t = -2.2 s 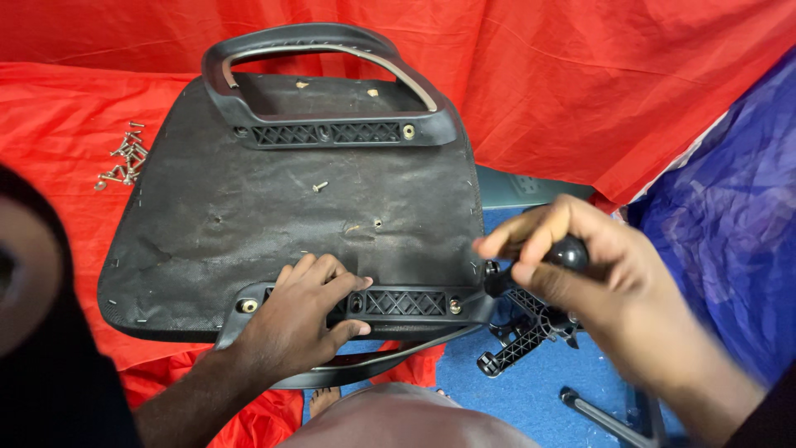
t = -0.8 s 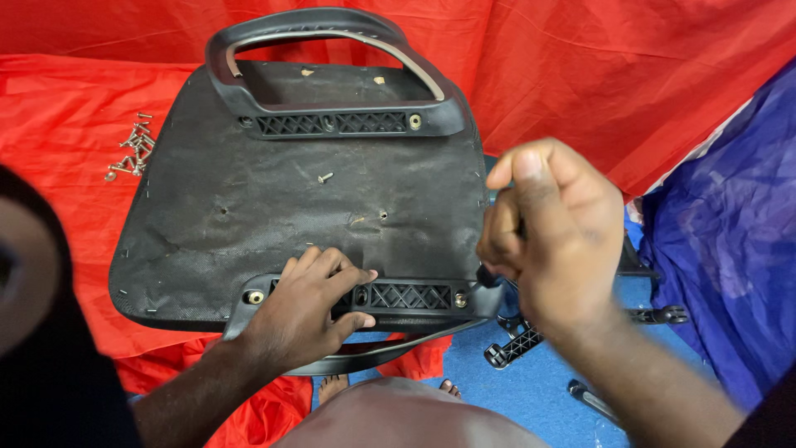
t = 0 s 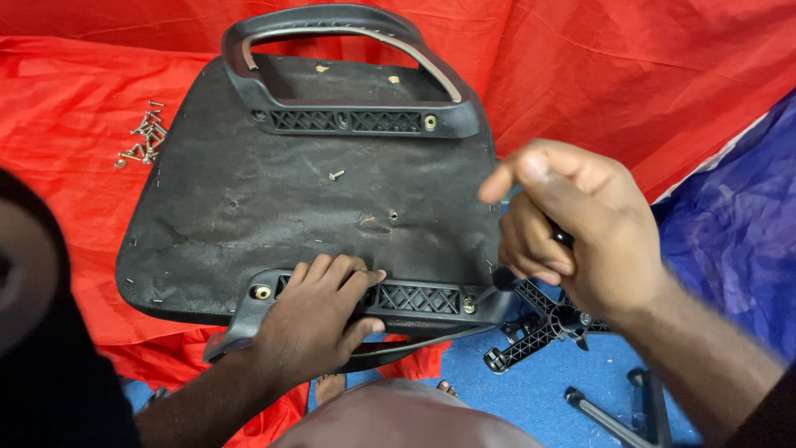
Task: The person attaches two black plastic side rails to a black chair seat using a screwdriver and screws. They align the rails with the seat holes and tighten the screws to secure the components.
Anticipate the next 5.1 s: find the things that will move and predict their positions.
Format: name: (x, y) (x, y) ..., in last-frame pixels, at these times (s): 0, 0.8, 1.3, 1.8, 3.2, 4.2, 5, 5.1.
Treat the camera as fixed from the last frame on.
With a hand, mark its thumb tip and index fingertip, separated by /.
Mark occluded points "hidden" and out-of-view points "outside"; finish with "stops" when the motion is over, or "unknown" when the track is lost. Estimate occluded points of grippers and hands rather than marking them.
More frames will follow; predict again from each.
black-handled screwdriver: (522, 264) (523, 261) (510, 268) (525, 262) (506, 286) (491, 253) (521, 269) (517, 269)
left hand: (378, 329)/(378, 274) (381, 340)/(380, 269) (383, 336)/(382, 269) (385, 331)/(382, 274) (317, 327)/(304, 276) (501, 291)/(491, 263) (433, 336)/(439, 281) (435, 334)/(440, 281)
right hand: (535, 158)/(495, 198) (515, 186)/(487, 186) (540, 160)/(508, 171) (538, 187)/(519, 156) (592, 165)/(555, 171) (506, 283)/(466, 227) (491, 276)/(529, 232) (482, 284)/(523, 240)

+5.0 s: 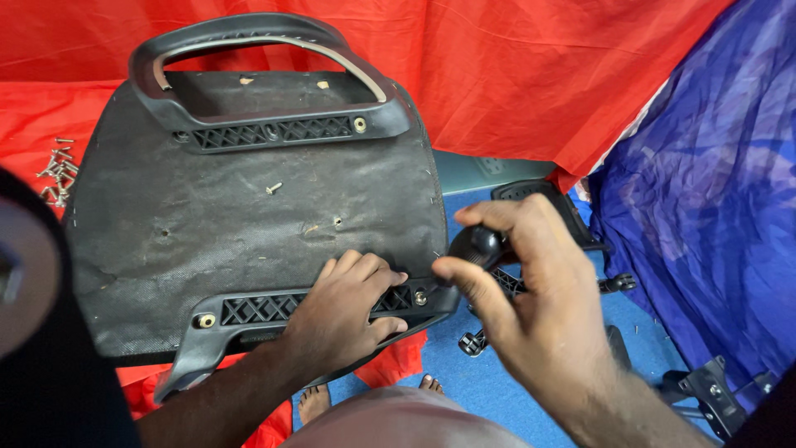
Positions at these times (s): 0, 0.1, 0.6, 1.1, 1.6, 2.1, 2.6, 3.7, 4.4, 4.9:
black-handled screwdriver: (468, 255) (464, 256) (474, 256) (488, 259) (495, 277) (490, 267) (491, 270) (492, 263) (491, 270) (490, 261)
right hand: (441, 266)/(471, 219) (433, 274)/(466, 227) (506, 280)/(469, 213) (481, 278)/(497, 261) (516, 293)/(523, 267) (547, 272)/(505, 241) (501, 268)/(518, 268) (518, 269)/(516, 249) (520, 275)/(526, 262) (520, 262)/(504, 247)

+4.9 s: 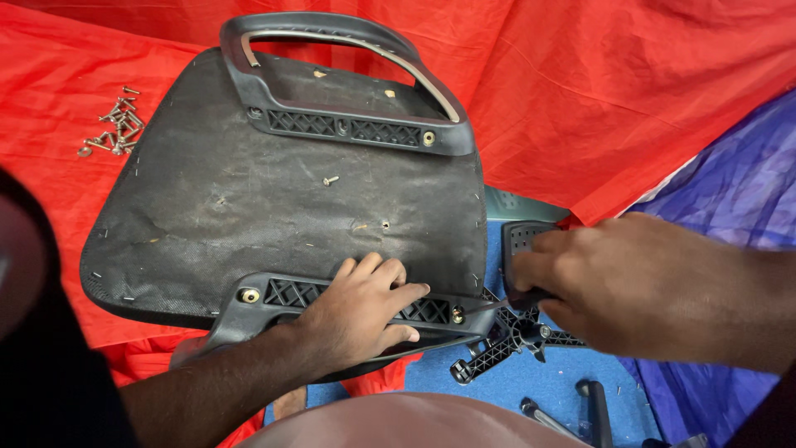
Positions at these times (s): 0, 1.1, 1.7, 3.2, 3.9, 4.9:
black-handled screwdriver: (525, 300) (513, 282) (526, 283) (527, 283) (516, 281) (508, 288)
left hand: (414, 341)/(422, 294) (500, 331)/(485, 274) (504, 310)/(513, 287) (515, 321)/(518, 288) (502, 321)/(504, 283) (506, 322)/(500, 280)
right hand: (556, 307)/(539, 290) (529, 308)/(525, 250) (533, 301)/(533, 249) (525, 296)/(558, 259) (497, 294)/(534, 246) (532, 310)/(529, 260)

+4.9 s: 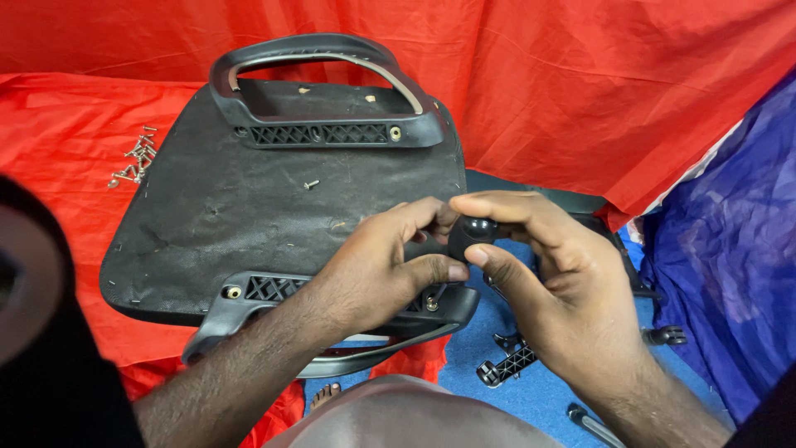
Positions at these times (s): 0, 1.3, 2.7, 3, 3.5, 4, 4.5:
black-handled screwdriver: (458, 241) (471, 240) (477, 241) (480, 244) (467, 249) (471, 240) (473, 239)
left hand: (466, 276)/(460, 238) (473, 269)/(485, 234) (473, 267)/(482, 230) (483, 280)/(490, 245) (470, 285)/(470, 244) (471, 271)/(476, 244) (467, 268)/(483, 237)
right hand: (475, 256)/(464, 207) (484, 252)/(468, 200) (491, 255)/(485, 209) (469, 260)/(488, 217) (452, 264)/(470, 214) (468, 263)/(475, 205) (480, 256)/(461, 207)

